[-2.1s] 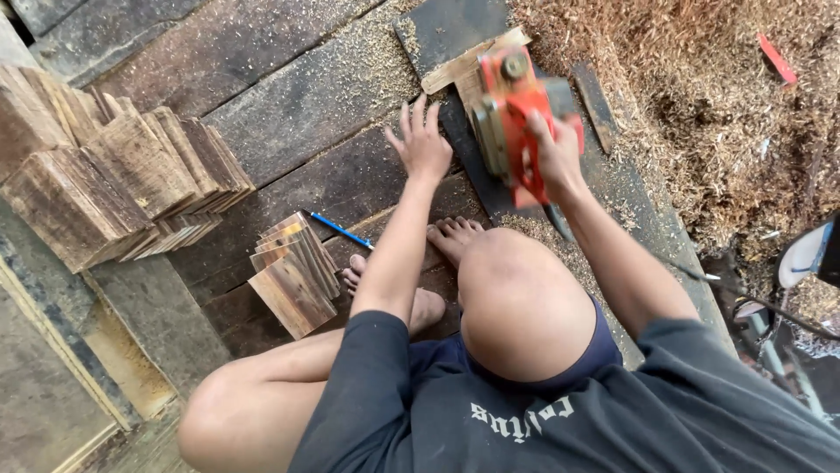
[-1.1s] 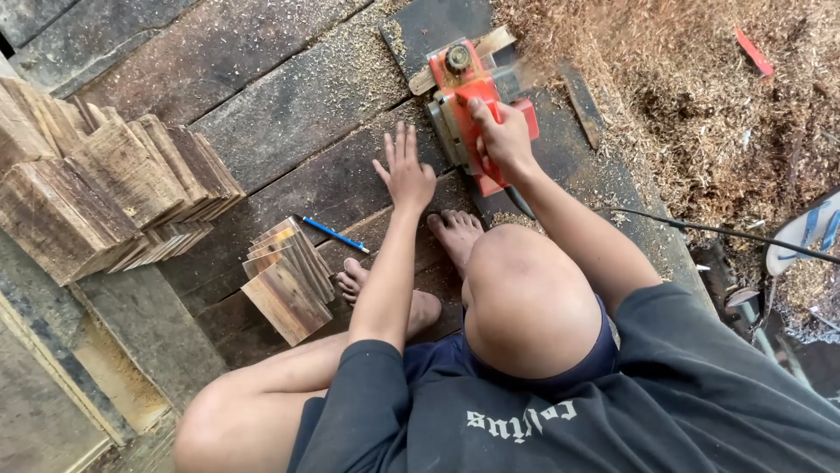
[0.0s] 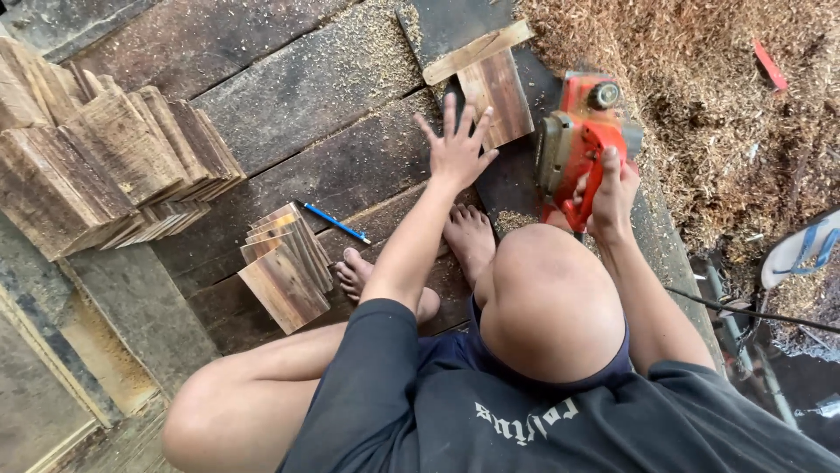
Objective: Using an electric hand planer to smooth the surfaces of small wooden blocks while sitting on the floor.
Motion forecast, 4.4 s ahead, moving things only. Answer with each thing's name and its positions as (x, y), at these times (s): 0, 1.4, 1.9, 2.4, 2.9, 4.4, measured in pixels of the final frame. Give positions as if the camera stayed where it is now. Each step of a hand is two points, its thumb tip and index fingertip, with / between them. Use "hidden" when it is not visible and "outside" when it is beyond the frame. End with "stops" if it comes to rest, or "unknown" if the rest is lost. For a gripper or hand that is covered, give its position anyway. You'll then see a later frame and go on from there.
orange electric hand planer: (587, 147) (588, 131) (571, 144) (580, 134) (582, 156) (517, 114)
reddish-brown wooden block: (496, 99) (285, 294) stops
brown wooden block: (46, 193) (46, 193) (46, 193) (14, 187) (437, 112) (470, 88)
left hand: (500, 149)/(489, 108) (238, 255)/(232, 238) (134, 206)/(75, 215) (74, 179)/outside (449, 113)/(415, 103) (478, 180)/(462, 151)
right hand: (613, 146)/(585, 159) (605, 133)/(603, 131) (594, 168)/(579, 152) (604, 146)/(589, 146) (607, 155)/(589, 170) (523, 100)/(520, 132)

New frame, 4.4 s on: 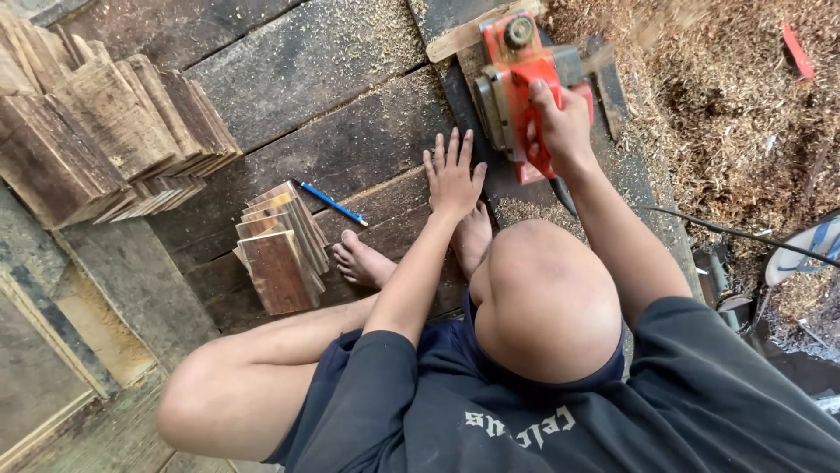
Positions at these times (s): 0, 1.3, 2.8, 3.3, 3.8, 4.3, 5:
orange electric hand planer: (528, 95) (506, 125) (602, 164) (603, 163) (557, 155) (525, 115) (504, 65)
brown wooden block: (472, 68) (472, 68) (530, 69) (518, 134) (489, 98) stops
left hand: (484, 163)/(469, 132) (469, 171)/(458, 132) (502, 82)/(494, 65) (476, 93)/(467, 69) (490, 118)/(479, 74) (468, 141)/(452, 109) (481, 137)/(453, 108)
right hand: (535, 80)/(530, 114) (511, 122)/(507, 151) (622, 175)/(597, 189) (622, 175)/(598, 188) (570, 177)/(567, 201) (536, 110)/(536, 144) (503, 18)/(497, 58)

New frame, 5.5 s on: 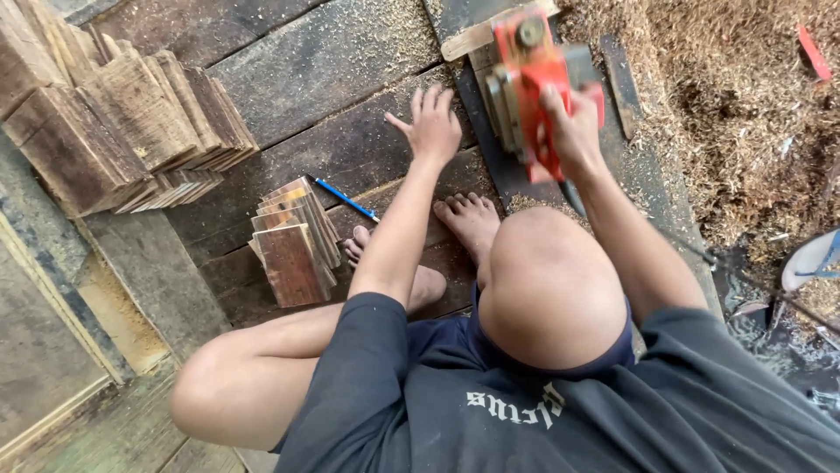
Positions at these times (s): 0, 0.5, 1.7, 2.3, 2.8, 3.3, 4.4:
orange electric hand planer: (538, 95) (520, 135) (615, 124) (617, 135) (620, 106) (627, 129) (622, 128)
brown wooden block: (483, 66) (483, 66) (483, 66) (500, 93) (249, 246) (282, 262) (282, 262)
left hand: (449, 116)/(454, 93) (446, 95)/(472, 53) (511, 143)/(487, 89) (471, 74)/(468, 66) (197, 168)/(214, 163) (225, 183)/(197, 170) (120, 126)/(64, 97)
right hand: (545, 83)/(535, 123) (520, 142)/(525, 171) (622, 124)/(606, 156) (630, 147)/(616, 160) (634, 124)/(631, 141) (645, 139)/(642, 141) (633, 144)/(621, 157)

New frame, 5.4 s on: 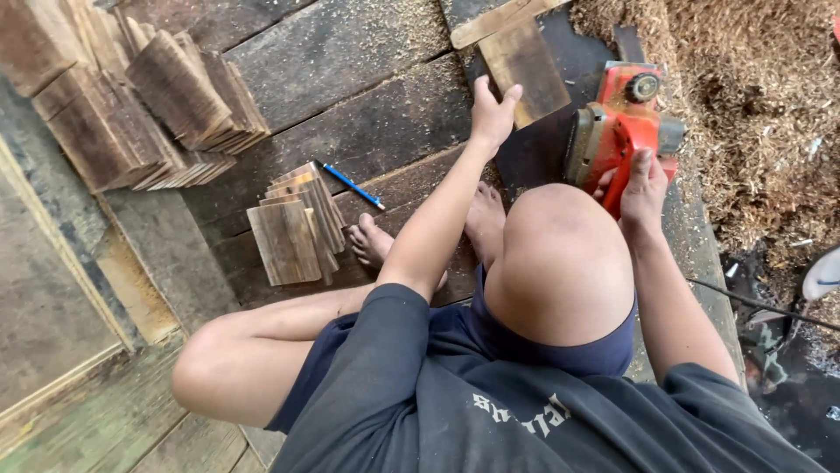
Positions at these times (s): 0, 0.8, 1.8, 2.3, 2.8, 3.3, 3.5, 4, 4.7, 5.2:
orange electric hand planer: (626, 131) (573, 135) (554, 67) (561, 109) (524, 47) (562, 126) (563, 132) (530, 64) (543, 105) (525, 119)
tan wooden block: (524, 72) (491, 53) stops
left hand: (517, 86)/(487, 76) (512, 109)/(500, 64) (509, 124)/(497, 91) (501, 126)/(496, 91) (503, 122)/(492, 94) (502, 102)/(494, 71) (503, 101)/(493, 71) (493, 124)/(488, 93) (459, 121)/(475, 70) (443, 94)/(472, 44)
right hand: (648, 149)/(622, 149) (588, 156)/(587, 184) (569, 49)/(545, 85) (575, 108)/(570, 138) outside/(528, 32) (581, 129)/(573, 165) (579, 146)/(577, 174) (547, 35)/(541, 82) (557, 95)/(553, 140) (532, 117)/(530, 145)

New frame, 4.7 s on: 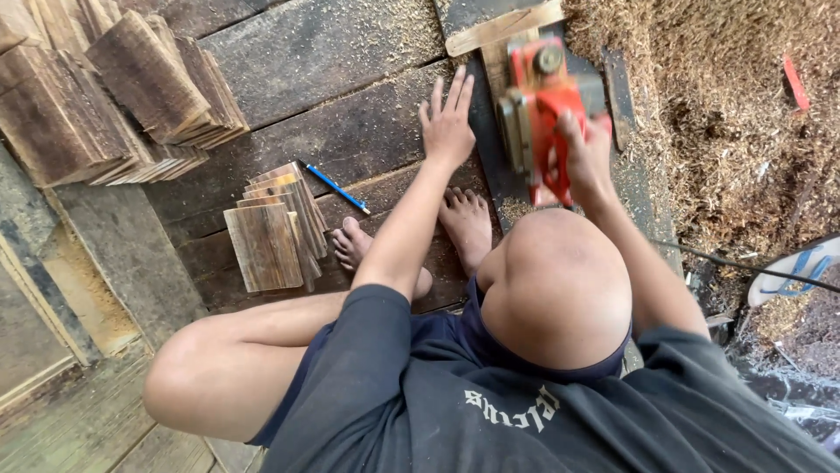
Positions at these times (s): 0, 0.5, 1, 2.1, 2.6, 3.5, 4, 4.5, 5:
orange electric hand planer: (547, 118) (526, 131) (502, 62) (618, 166) (613, 161) (549, 94) (536, 57) (551, 139) (532, 68)
tan wooden block: (499, 63) (499, 63) hidden (582, 61) (558, 107) (537, 74) stops
left hand: (451, 126)/(471, 76) (439, 98)/(470, 50) (456, 145)/(460, 108) (519, 72)/(511, 60) (501, 83)/(486, 57) (489, 134)/(482, 102) (493, 131)/(486, 110) (460, 100)/(483, 60) (496, 139)/(478, 107)
right hand: (563, 110)/(554, 153) (534, 129)/(528, 156) (500, 4)/(494, 44) (636, 177)/(612, 207) (624, 173)/(613, 202) (556, 78)/(552, 116) (538, 0)/(530, 43) (561, 148)/(560, 180) (540, 19)/(530, 58)

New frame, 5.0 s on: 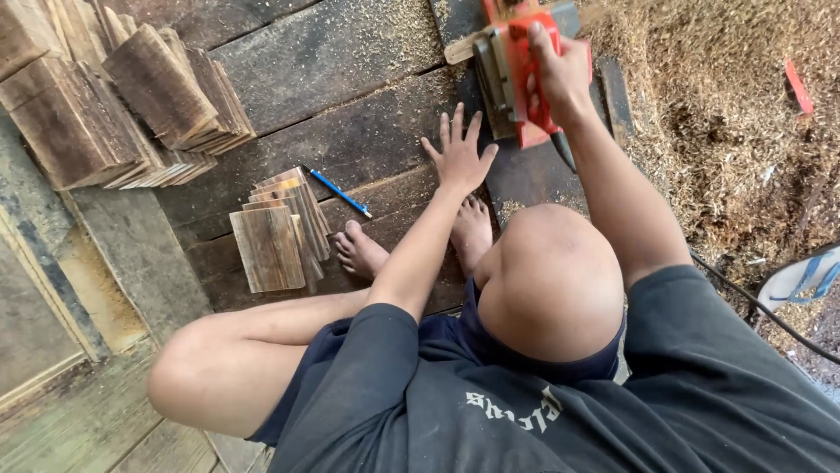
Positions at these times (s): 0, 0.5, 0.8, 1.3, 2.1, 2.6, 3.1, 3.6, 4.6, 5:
orange electric hand planer: (528, 72) (528, 94) (524, 147) (503, 81) (583, 116) (601, 146) (602, 145) (606, 141) (613, 130) (609, 131)
tan wooden block: (492, 112) (492, 112) (492, 112) (492, 112) (492, 112) (527, 55) (503, 87) (376, 126) (291, 229) (291, 229)
dark brown wooden block: (159, 84) (159, 84) (159, 84) (159, 84) (159, 84) (159, 84) (159, 84) (159, 84) (162, 55) (164, 59)
left hand: (496, 143)/(479, 112) (455, 124)/(456, 94) (447, 100)/(481, 56) (439, 139)/(446, 100) (509, 148)/(498, 108) (505, 58)/(505, 48) (478, 76)/(485, 63) (351, 110)/(335, 82) (197, 58)/(155, 52) (207, 71)/(148, 71)
right hand: (534, 25)/(526, 62) (541, 77)/(529, 107) (532, 159)/(541, 190) (509, 61)/(504, 96) (618, 121)/(589, 130) (618, 166)/(600, 193) (619, 163)/(607, 180) (620, 168)/(620, 173) (621, 145)/(613, 161) (624, 139)/(626, 148)

